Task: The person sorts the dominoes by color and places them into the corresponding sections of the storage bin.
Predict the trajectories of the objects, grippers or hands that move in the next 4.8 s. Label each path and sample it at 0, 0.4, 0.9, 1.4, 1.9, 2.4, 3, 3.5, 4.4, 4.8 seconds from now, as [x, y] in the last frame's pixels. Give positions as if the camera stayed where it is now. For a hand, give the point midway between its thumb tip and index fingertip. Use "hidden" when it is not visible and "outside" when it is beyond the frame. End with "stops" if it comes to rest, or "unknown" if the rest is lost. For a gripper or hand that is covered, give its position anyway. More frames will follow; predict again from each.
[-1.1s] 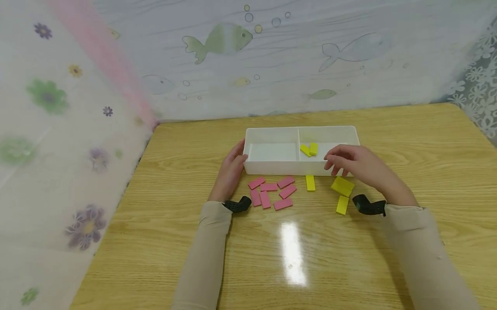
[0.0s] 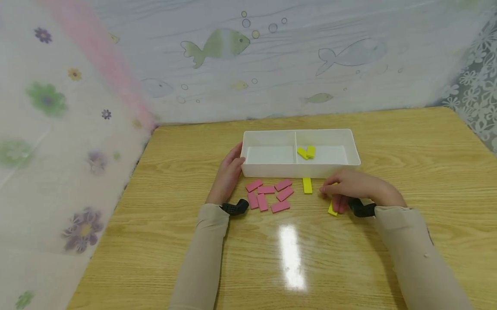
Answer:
yellow domino: [333, 208] [320, 200] [321, 190] [321, 189] [322, 194] [323, 191] [320, 189] [321, 188] [316, 179] [315, 183]
right hand: [320, 196] [311, 193] [315, 190] [315, 192] [313, 192] [314, 190] [314, 190] [315, 189] [308, 182] [307, 185]

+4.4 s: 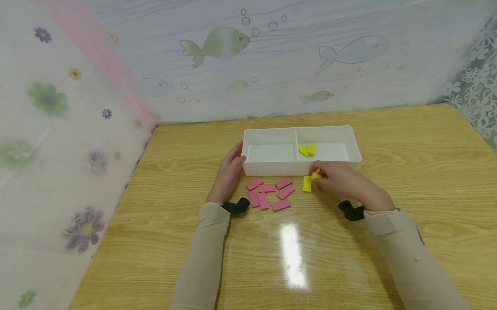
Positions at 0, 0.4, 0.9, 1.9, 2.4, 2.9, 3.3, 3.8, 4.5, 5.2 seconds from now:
yellow domino: [317, 177] [315, 181] [311, 182] [323, 148] [339, 141] stops
right hand: [309, 180] [308, 184] [305, 183] [316, 148] [334, 135] [337, 137] [338, 139] [339, 139] [340, 142] [337, 144]

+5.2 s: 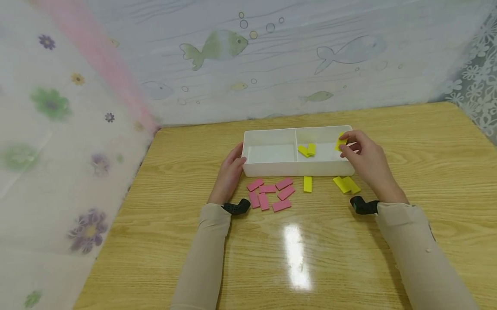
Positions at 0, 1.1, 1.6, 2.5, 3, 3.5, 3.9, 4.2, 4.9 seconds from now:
yellow domino: [341, 142] [338, 142] [338, 141] [331, 140] [329, 139] [326, 138] stops
right hand: [336, 144] [332, 146] [333, 144] [326, 144] [325, 142] [322, 144] [322, 148] stops

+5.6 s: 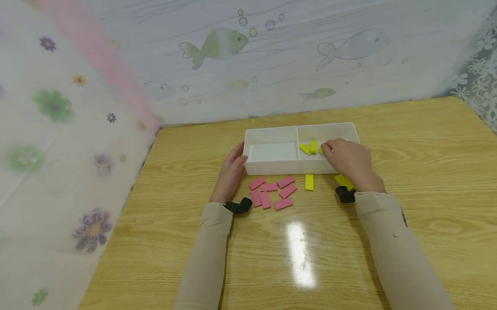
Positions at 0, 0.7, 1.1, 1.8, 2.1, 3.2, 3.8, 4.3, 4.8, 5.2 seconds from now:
right hand: [322, 149] [320, 151] [324, 157] [325, 158] [319, 145] [307, 157] [308, 176] [305, 183] [301, 186] [298, 189]

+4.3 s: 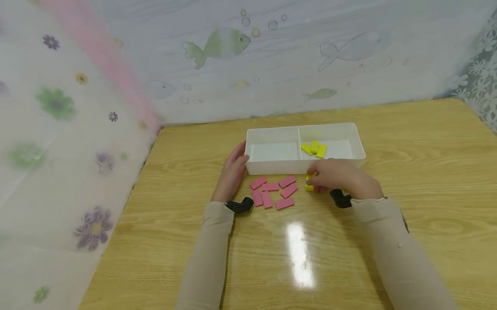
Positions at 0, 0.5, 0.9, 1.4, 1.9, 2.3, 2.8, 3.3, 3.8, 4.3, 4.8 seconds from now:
yellow domino: [309, 183] [308, 185] [305, 188] [304, 190] [305, 193] [307, 191] [308, 184] [310, 180] [313, 181] [314, 171] [314, 162]
right hand: [306, 183] [302, 185] [300, 189] [301, 191] [304, 193] [308, 193] [308, 184] [310, 177] [308, 173] [307, 163] [313, 159]

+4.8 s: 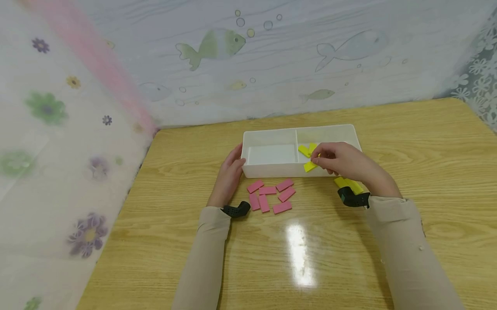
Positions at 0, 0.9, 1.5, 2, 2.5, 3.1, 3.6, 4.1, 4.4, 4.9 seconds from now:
yellow domino: [311, 165] [319, 149] [331, 143] [335, 140] [340, 140] [344, 139] [342, 139] [342, 138] [341, 137] [338, 137]
right hand: [310, 163] [322, 147] [332, 142] [336, 141] [342, 140] [345, 140] [342, 142] stops

